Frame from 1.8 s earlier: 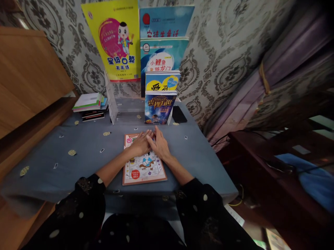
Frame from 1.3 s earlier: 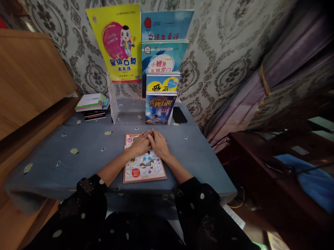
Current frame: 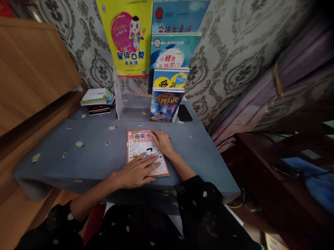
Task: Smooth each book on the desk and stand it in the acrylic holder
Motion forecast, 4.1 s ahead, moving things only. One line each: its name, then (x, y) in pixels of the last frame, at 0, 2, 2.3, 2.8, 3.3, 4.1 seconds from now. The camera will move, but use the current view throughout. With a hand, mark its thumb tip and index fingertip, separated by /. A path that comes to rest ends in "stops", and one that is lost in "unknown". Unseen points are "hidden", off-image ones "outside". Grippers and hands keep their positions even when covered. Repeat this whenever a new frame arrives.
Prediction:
orange-bordered cartoon puzzle book: (147, 153) (140, 140) (138, 141) (136, 141) (133, 138) (129, 85)
right hand: (151, 134)/(148, 132) (153, 130)/(151, 133) (151, 131)/(150, 136) (149, 129)/(147, 135) (145, 126)/(145, 132) (142, 83)/(141, 83)

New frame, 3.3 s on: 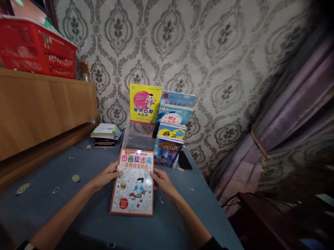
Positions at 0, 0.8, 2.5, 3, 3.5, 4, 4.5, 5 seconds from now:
orange-bordered cartoon puzzle book: (134, 181) (140, 131) (139, 112) (140, 114) (142, 119) stops
left hand: (125, 172)/(129, 162) (126, 129)/(130, 122) unknown
right hand: (149, 170)/(147, 175) (151, 133)/(150, 131) (154, 112)/(152, 111) (151, 111)/(151, 110) (157, 119)/(159, 110) (150, 129)/(147, 124) (144, 128)/(144, 124) (141, 140)/(137, 135)

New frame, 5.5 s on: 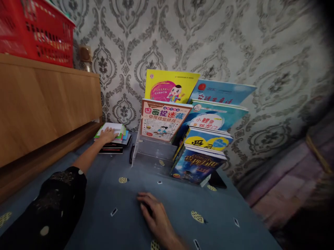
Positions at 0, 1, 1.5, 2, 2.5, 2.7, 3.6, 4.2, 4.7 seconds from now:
thin white and grey booklet: (111, 129) (106, 143) (106, 224) (126, 236) (123, 228) (126, 227) (137, 211) (134, 210) (134, 210)
left hand: (117, 133)/(115, 130) (101, 154)/(110, 148) (119, 219)/(114, 218) (139, 214)/(142, 204) (116, 186)/(118, 179) (117, 186)/(116, 181) (127, 199)/(130, 190) (145, 204)/(151, 195) (155, 203)/(163, 195)
right hand: (142, 206)/(136, 200) (141, 205)/(134, 203) (142, 198)/(136, 196) (153, 216)/(146, 212) (149, 229)/(144, 221) outside (154, 245)/(150, 234) (155, 245)/(149, 233) (158, 236)/(151, 230)

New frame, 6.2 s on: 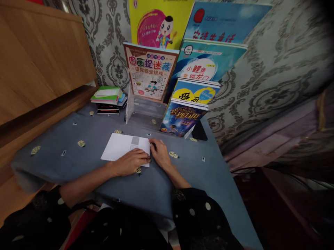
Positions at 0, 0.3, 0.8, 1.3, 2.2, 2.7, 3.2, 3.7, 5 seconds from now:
left hand: (143, 162)/(152, 163) (141, 169)/(151, 166) (123, 172)/(136, 165) (104, 167)/(113, 158) (104, 167)/(112, 158) (104, 166)/(112, 158) (126, 162)/(128, 150) (128, 147)/(128, 138) (123, 161)/(128, 155)
right hand: (152, 145)/(147, 141) (148, 147)/(145, 141) (145, 150)/(144, 145) (143, 151)/(141, 146) (106, 148)/(103, 143) (116, 146)/(123, 136) (133, 152)/(140, 141) (135, 155)/(138, 144) (145, 145)/(140, 139)

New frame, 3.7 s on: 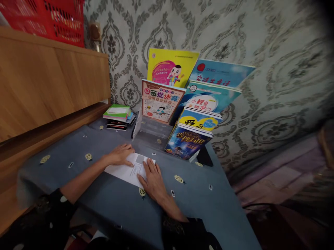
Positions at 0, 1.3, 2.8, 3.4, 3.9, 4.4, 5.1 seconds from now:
thin white and grey booklet: (130, 168) (130, 168) (130, 168) (130, 168) (130, 168) (130, 168) (136, 162)
left hand: (133, 165)/(133, 155) (127, 180)/(132, 174) (132, 157)/(133, 149) (152, 178)/(159, 170) (144, 195)/(154, 178) (129, 155)/(131, 146) (128, 154)/(126, 146)
right hand: (139, 174)/(142, 162) (151, 165)/(146, 158) (151, 166)/(151, 157) (158, 159)/(155, 152) (150, 168)/(149, 159) (149, 170)/(150, 160) (145, 176)/(144, 179)

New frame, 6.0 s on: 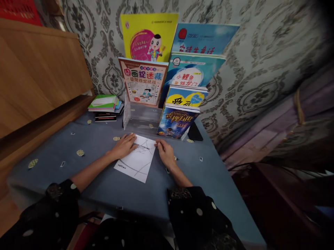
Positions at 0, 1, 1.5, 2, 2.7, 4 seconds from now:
thin white and grey booklet: (137, 157) (138, 157) (138, 157) (138, 157) (136, 154) (141, 75)
left hand: (137, 145)/(137, 138) (153, 153)/(156, 152) (137, 183)/(145, 183) (130, 145)/(130, 138) (127, 149)/(132, 146) (131, 83)/(134, 79)
right hand: (159, 143)/(153, 141) (158, 142)/(153, 140) (150, 151)/(149, 144) (135, 172)/(138, 152) (149, 152)/(148, 151) (157, 85)/(154, 87)

